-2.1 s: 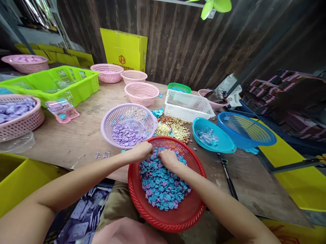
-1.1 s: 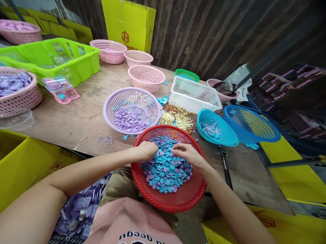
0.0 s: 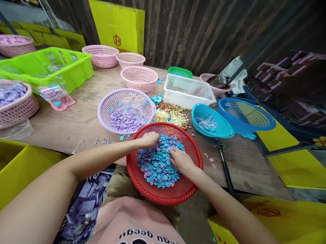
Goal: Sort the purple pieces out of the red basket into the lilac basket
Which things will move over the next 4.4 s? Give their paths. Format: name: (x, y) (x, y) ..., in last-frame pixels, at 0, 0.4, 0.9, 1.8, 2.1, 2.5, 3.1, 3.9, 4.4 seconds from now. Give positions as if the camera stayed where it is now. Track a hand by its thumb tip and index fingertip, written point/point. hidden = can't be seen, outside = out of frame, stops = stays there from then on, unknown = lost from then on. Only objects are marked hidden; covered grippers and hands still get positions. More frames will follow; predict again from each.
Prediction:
handful of purple pieces: hidden hidden (155, 144) (157, 141) (157, 140) (150, 138) (126, 116) hidden hidden
handful of purple pieces: hidden hidden (182, 149) (182, 145) (172, 139) (160, 129) (141, 115) hidden hidden
left hand: (158, 147)/(157, 145) (158, 153)/(159, 149) (162, 142)/(162, 145) (171, 148)/(166, 149) (162, 136)/(161, 138) (153, 134)/(156, 134) (129, 109)/(132, 108) (162, 140)/(163, 139) (158, 142)/(160, 142)
right hand: (170, 158)/(169, 156) (169, 158)/(167, 156) (184, 151)/(180, 147) (179, 140)/(178, 144) (169, 150)/(171, 147) (171, 150)/(173, 150) (140, 111)/(140, 113) (176, 150)/(176, 153) (172, 141)/(169, 141)

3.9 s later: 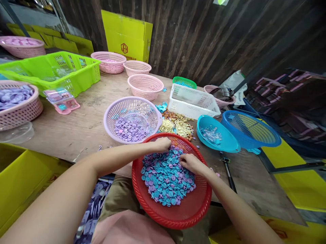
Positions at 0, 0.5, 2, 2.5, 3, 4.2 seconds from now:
left hand: (167, 151)/(168, 150) (163, 153)/(165, 153) (173, 166)/(170, 166) (165, 148)/(159, 153) (152, 156)/(151, 158) unknown
right hand: (182, 162)/(181, 165) (177, 152)/(174, 152) (181, 160)/(183, 163) (185, 155)/(186, 159) (178, 169)/(178, 168) (170, 152)/(176, 156)

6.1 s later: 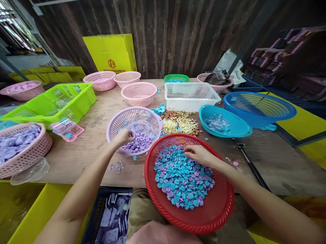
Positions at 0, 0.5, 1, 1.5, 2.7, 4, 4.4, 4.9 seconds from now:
handful of purple pieces: hidden hidden hidden hidden hidden hidden (178, 166) (147, 137)
handful of purple pieces: hidden hidden hidden hidden hidden hidden (212, 162) (161, 137)
left hand: (134, 140)/(133, 140) (166, 163)/(169, 164) (165, 169)/(166, 166) (170, 161)/(169, 162) (172, 165)/(174, 165) (193, 171)/(192, 174) (188, 162)/(185, 165) (150, 134)/(153, 132)
right hand: (185, 153)/(182, 154) (174, 158)/(173, 159) (182, 159)/(180, 158) (180, 160)/(179, 159) (205, 168)/(199, 169) (196, 166)/(194, 167) (204, 156)/(200, 156) (159, 130)/(155, 131)

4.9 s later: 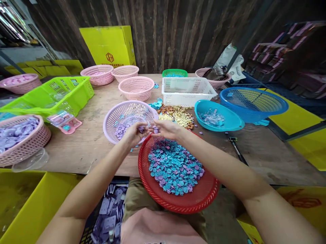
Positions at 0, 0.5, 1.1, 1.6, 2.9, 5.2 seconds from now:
left hand: (145, 126)/(148, 125) (158, 141)/(162, 139) (165, 152)/(165, 153) (177, 172)/(173, 172) (178, 156)/(180, 159) (184, 170)/(183, 168)
right hand: (154, 122)/(149, 124) (196, 161)/(195, 162) (198, 161)/(193, 156) (189, 174)/(187, 169) (202, 159)/(200, 160) (198, 173)/(197, 177)

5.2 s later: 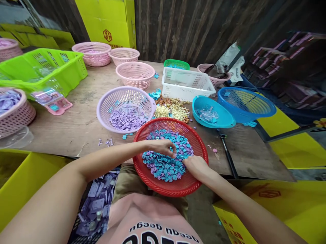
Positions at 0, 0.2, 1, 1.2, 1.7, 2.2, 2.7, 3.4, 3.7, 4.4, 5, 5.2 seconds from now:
red plastic basket: (171, 157) (171, 157) (171, 157) (173, 156) (177, 150) (173, 158) (173, 155) stops
handful of purple pieces: hidden hidden hidden hidden hidden hidden hidden (185, 134) hidden hidden hidden (195, 139)
left hand: (176, 159)/(175, 157) (175, 150)/(171, 152) (119, 110)/(121, 103) (130, 141)/(131, 140) (139, 146)/(140, 136) (142, 143)/(144, 138) (160, 140)/(163, 138) (168, 133)/(167, 134) (162, 130)/(164, 133) (164, 143)/(164, 140) (163, 144)/(162, 141) (164, 142)/(161, 142)
right hand: (187, 162)/(186, 166) (184, 163)/(184, 166) (136, 111)/(135, 104) (182, 124)/(181, 118) (213, 141)/(213, 135) (203, 142)/(200, 140) (184, 141)/(178, 140) (185, 136)/(181, 133) (174, 141)/(172, 139) (178, 135)/(181, 138) (179, 144)/(182, 147) (190, 133)/(188, 138)

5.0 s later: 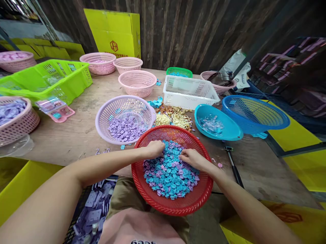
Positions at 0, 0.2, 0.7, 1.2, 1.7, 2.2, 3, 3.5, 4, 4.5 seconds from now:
left hand: (162, 156)/(161, 153) (163, 154)/(160, 153) (177, 150)/(175, 156) (177, 166)/(173, 164) (182, 158)/(176, 162) (180, 167)/(177, 167) (123, 125)/(121, 117) (153, 155)/(156, 153) (151, 167)/(151, 167) (152, 166)/(152, 167)
right hand: (179, 157)/(183, 161) (190, 147)/(188, 152) (190, 159)/(186, 158) (188, 151)/(191, 156) (182, 153)/(185, 156) (185, 156)/(186, 157) (149, 127)/(149, 131) (182, 149)/(180, 154) (178, 146)/(175, 148) (170, 150)/(170, 151)

